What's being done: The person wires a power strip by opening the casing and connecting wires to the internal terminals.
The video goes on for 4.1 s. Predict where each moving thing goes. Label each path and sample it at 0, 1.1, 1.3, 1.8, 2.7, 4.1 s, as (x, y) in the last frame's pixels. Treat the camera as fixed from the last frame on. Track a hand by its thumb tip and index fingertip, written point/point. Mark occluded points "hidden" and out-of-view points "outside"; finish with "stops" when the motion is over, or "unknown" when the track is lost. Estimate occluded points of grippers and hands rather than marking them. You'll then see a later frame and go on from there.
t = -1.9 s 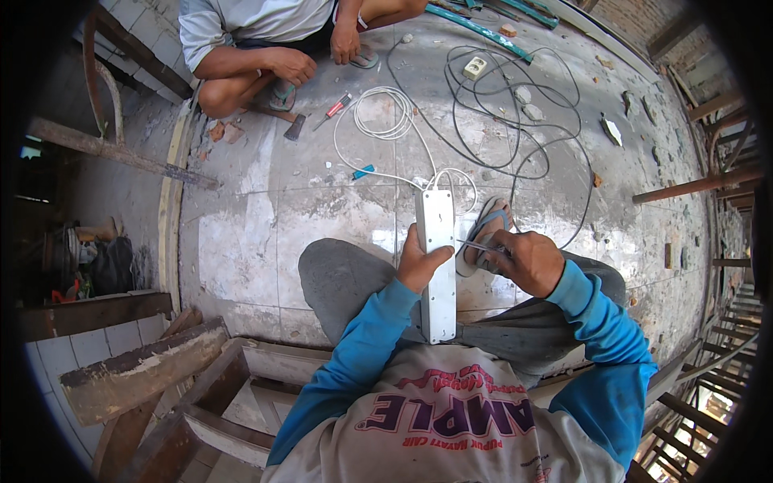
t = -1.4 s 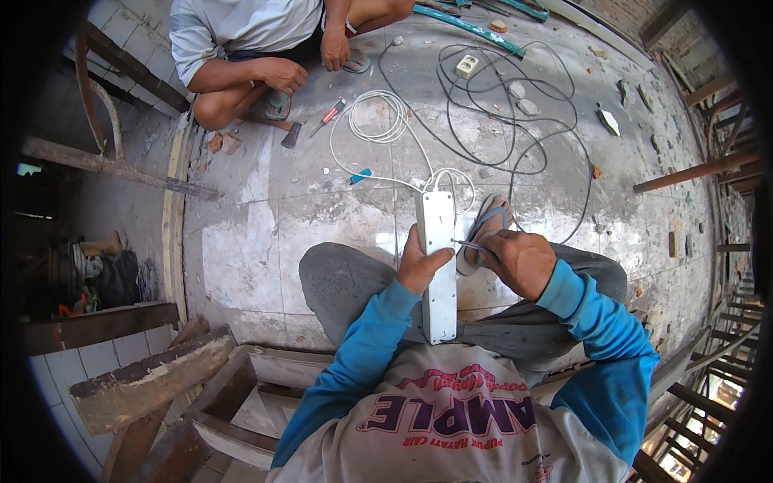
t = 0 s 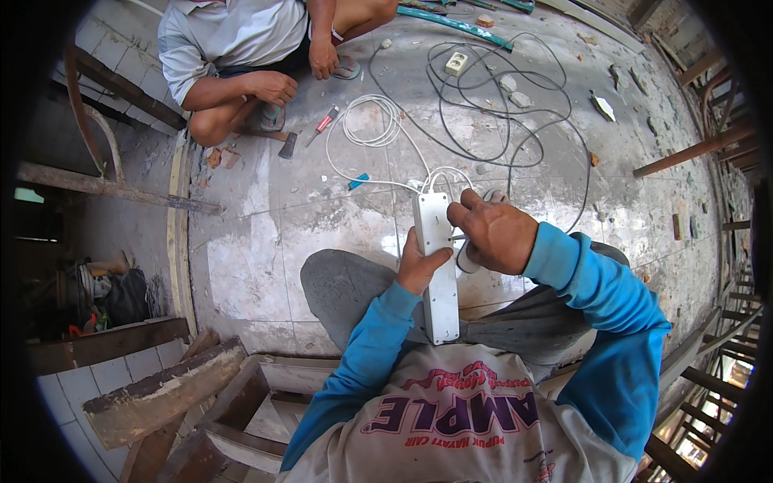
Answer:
right hand: (472, 240)/(461, 218) (487, 244)/(476, 225) (489, 243)/(478, 224) (489, 242)/(482, 225) (478, 240)/(473, 223) (478, 248)/(471, 231)

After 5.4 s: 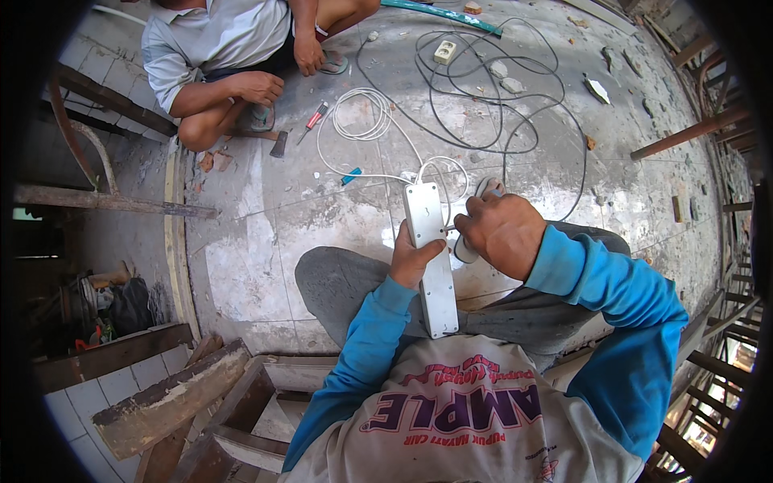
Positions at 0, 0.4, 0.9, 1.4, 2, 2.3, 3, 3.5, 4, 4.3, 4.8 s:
purple-handled screwdriver: (454, 227) (464, 227) (471, 232) stops
left hand: (441, 242)/(431, 217) (441, 241)/(429, 216) (449, 243)/(431, 219) (451, 244)/(433, 221) (444, 247)/(426, 220) (448, 250)/(431, 222) (439, 260)/(426, 225) stops
right hand: (478, 237)/(470, 224) (477, 227)/(484, 220) (478, 238)/(485, 229) (481, 238)/(482, 226) (478, 238)/(484, 227) (483, 238)/(485, 238) (479, 237)/(484, 229) (478, 243)/(483, 230) (478, 245)/(479, 234) stops

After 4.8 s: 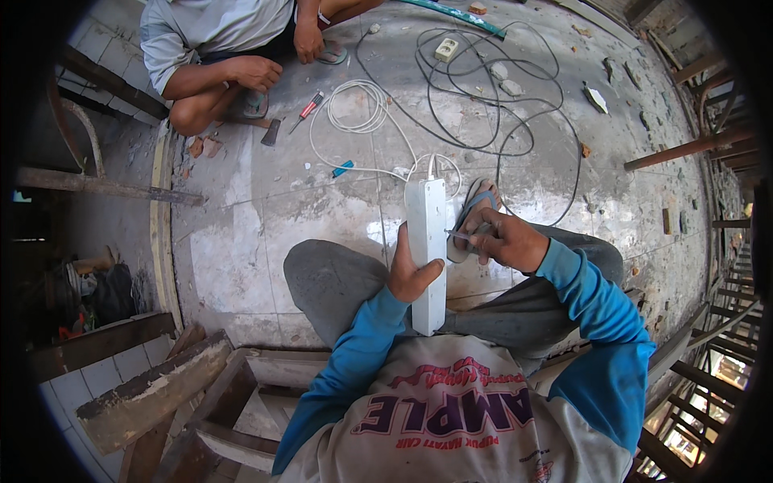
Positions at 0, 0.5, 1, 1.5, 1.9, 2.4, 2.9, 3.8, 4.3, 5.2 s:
white power strip: (428, 256) (415, 255) stops
purple-handled screwdriver: (467, 237) (466, 272) (455, 286) (455, 284) (453, 279) (448, 277) (438, 274) (434, 276) (433, 275) (442, 279)
left hand: (436, 262)/(426, 219) (417, 249)/(408, 215) stops
right hand: (473, 238)/(472, 235) (476, 279)/(472, 267) (469, 294)/(460, 281) (460, 288)/(465, 277) (457, 286)/(457, 272) (456, 285)/(453, 262) (454, 278)/(446, 256) (448, 281)/(440, 262) (448, 281)/(440, 258) (455, 288)/(458, 270)

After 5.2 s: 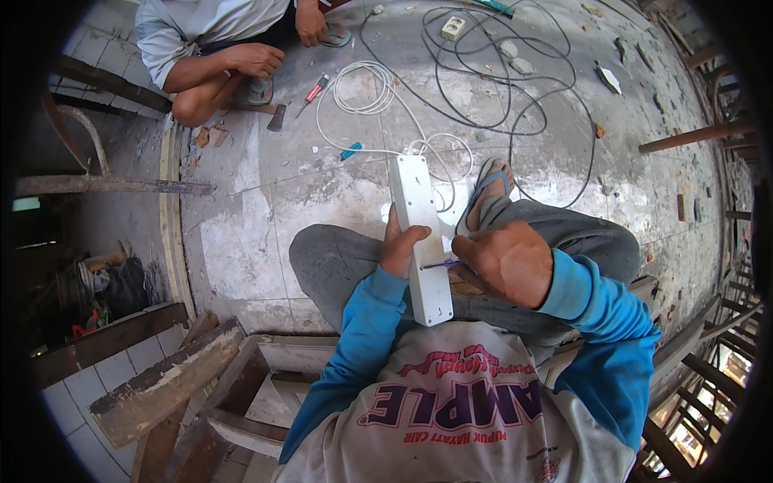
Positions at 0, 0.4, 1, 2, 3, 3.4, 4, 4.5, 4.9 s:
purple-handled screwdriver: (452, 263) (447, 265) (465, 281) stops
left hand: (424, 229)/(418, 197) (427, 230)/(419, 196) (442, 238)/(427, 199) (442, 239)/(427, 201) unknown
right hand: (465, 272)/(468, 254) (466, 276)/(470, 262) (474, 293)/(478, 280) (469, 286)/(482, 277) (471, 288)/(475, 285) (470, 287)/(472, 295) (473, 286)/(474, 286) stops

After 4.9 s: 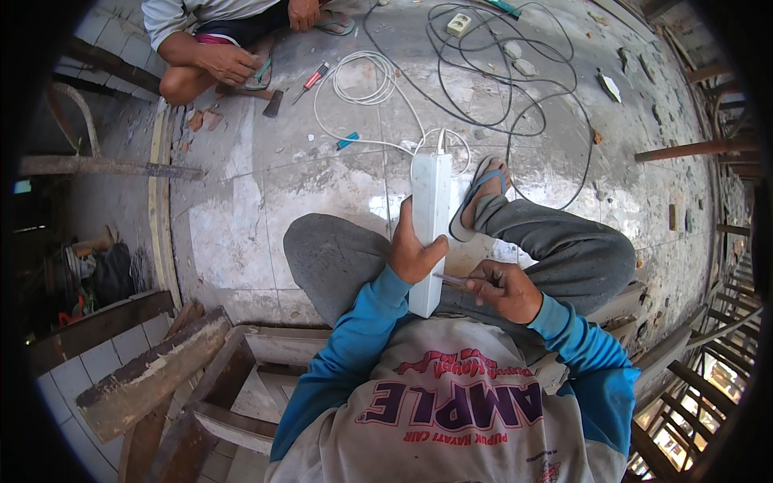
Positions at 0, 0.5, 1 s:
purple-handled screwdriver: (461, 281) (482, 272) (481, 271)
left hand: (441, 239)/(428, 196) (418, 228)/(413, 189) (425, 230)/(415, 188)
right hand: (470, 288)/(471, 283) (485, 281)/(490, 273) (488, 281)/(491, 270)

